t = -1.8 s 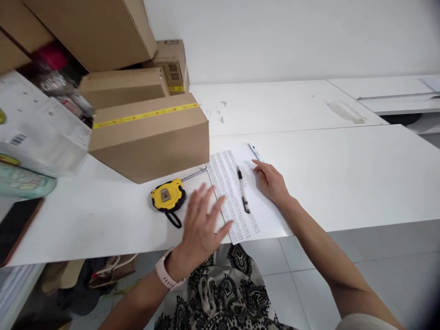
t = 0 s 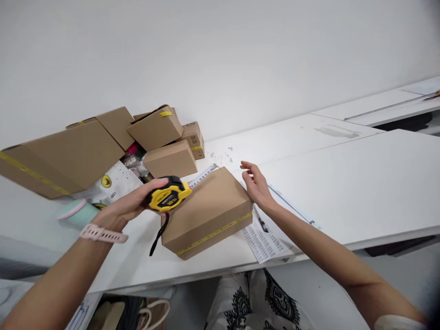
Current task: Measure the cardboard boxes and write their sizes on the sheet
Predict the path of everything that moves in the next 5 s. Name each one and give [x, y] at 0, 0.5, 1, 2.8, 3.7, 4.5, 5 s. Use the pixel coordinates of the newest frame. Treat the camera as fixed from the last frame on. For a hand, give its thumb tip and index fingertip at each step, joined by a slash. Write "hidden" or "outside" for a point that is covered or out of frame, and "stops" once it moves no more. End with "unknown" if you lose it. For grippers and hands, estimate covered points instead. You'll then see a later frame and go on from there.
yellow and black tape measure: [167, 194] [193, 189] [192, 190] hidden [269, 309] [190, 292] [161, 286]
left hand: [171, 181]/[177, 191] [205, 175]/[205, 186] [205, 177]/[205, 189] unknown
right hand: [244, 172]/[240, 163] [241, 167]/[233, 167] [206, 170]/[210, 176] [202, 136]/[198, 142] [202, 178]/[205, 180] [216, 150]/[215, 155] [243, 193]/[234, 192]

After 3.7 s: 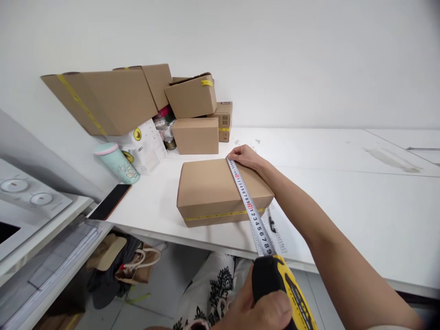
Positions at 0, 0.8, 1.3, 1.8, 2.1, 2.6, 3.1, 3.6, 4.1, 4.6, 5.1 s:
yellow and black tape measure: [280, 293] [199, 251] [172, 237] [171, 193] [237, 261] [263, 252] [270, 253] [275, 259] [276, 256] [204, 237] [159, 226]
closed cardboard box with yellow tape: [223, 192] [223, 192] [225, 186] [221, 175] [219, 175] [219, 175] [219, 175] [219, 175] [219, 175] [219, 175] [211, 177]
right hand: [228, 158]/[229, 161] [255, 133]/[251, 139] [273, 185]/[259, 182] [247, 154]/[255, 146] [250, 129]/[245, 124] [227, 139]/[226, 146] [222, 145]/[225, 146] [221, 146]/[224, 147] [221, 146]/[225, 147] [263, 134]/[256, 139] [257, 181]/[252, 165]

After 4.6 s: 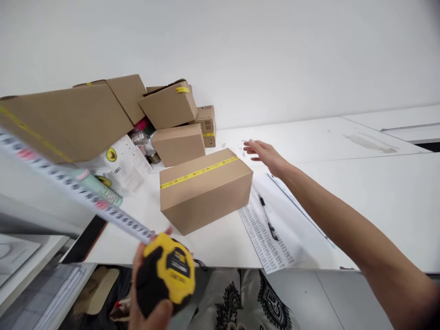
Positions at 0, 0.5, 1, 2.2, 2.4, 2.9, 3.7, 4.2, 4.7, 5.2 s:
yellow and black tape measure: [196, 273] [143, 264] [134, 208] [169, 196] stops
black and clear pen: [267, 217] [267, 217] [267, 217] [280, 194] [275, 190] stops
closed cardboard box with yellow tape: [205, 190] [198, 194] [190, 193] stops
right hand: [247, 138]/[241, 144] [248, 193]/[240, 174] [262, 205]/[258, 201] [259, 196]/[261, 201] [258, 199]/[262, 200] [262, 200]/[267, 202] [263, 204]/[270, 209] stops

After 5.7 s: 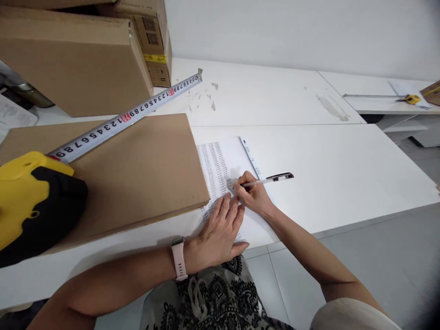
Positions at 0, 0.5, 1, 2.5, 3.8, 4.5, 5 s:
black and clear pen: [263, 181] [264, 180] [264, 180] [265, 178] [266, 178] [266, 179] [246, 195]
left hand: [249, 244]/[242, 205] [249, 244]/[242, 206] [249, 244]/[241, 206] [249, 244]/[242, 206] [249, 243]/[242, 205] [249, 243]/[242, 206] [250, 254]/[253, 225]
right hand: [234, 183]/[241, 188] [233, 185]/[241, 188] [234, 183]/[241, 188] [235, 183]/[244, 187] [237, 182]/[244, 186] [237, 181]/[245, 185] [249, 175]/[236, 166]

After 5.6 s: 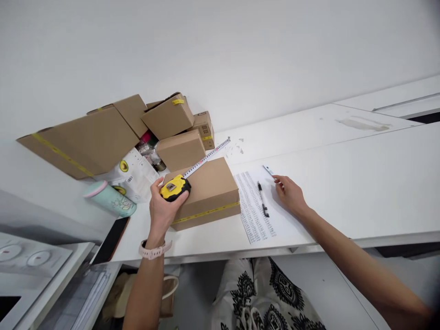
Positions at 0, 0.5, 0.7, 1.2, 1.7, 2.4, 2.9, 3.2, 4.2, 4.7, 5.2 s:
yellow and black tape measure: [175, 188] [147, 194] [139, 195] [130, 198] [134, 198] [133, 201] [161, 273] [214, 280] [221, 284] [180, 307] [147, 240]
left hand: [186, 193]/[163, 180] [143, 183]/[146, 186] [135, 182]/[140, 188] [125, 185]/[130, 190] [128, 187]/[134, 192] [128, 188]/[132, 194] [138, 271]/[163, 237] [191, 294]/[204, 242] [198, 285]/[211, 240] [170, 261]/[173, 246] [131, 239]/[149, 212]
right hand: [278, 186]/[272, 179] [264, 161]/[256, 155] [247, 162]/[239, 157] [232, 173]/[225, 166] [227, 186]/[220, 178] [226, 187]/[221, 179] [210, 148]/[205, 145] [198, 160]/[192, 161] [198, 168]/[196, 169] [224, 142]/[220, 145] [220, 194]/[215, 179]

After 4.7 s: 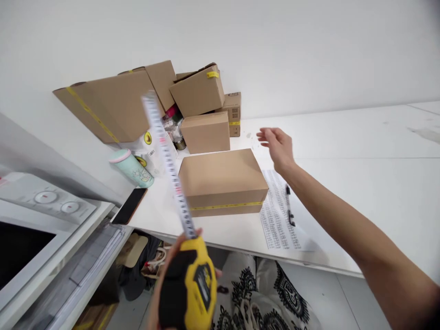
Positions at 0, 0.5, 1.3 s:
yellow and black tape measure: [189, 287] [166, 219] [160, 189]
left hand: [188, 247]/[188, 229] [155, 219]/[171, 192] [154, 189]/[163, 173]
right hand: [265, 130]/[257, 132] [253, 190]/[246, 171] [240, 215]/[241, 194]

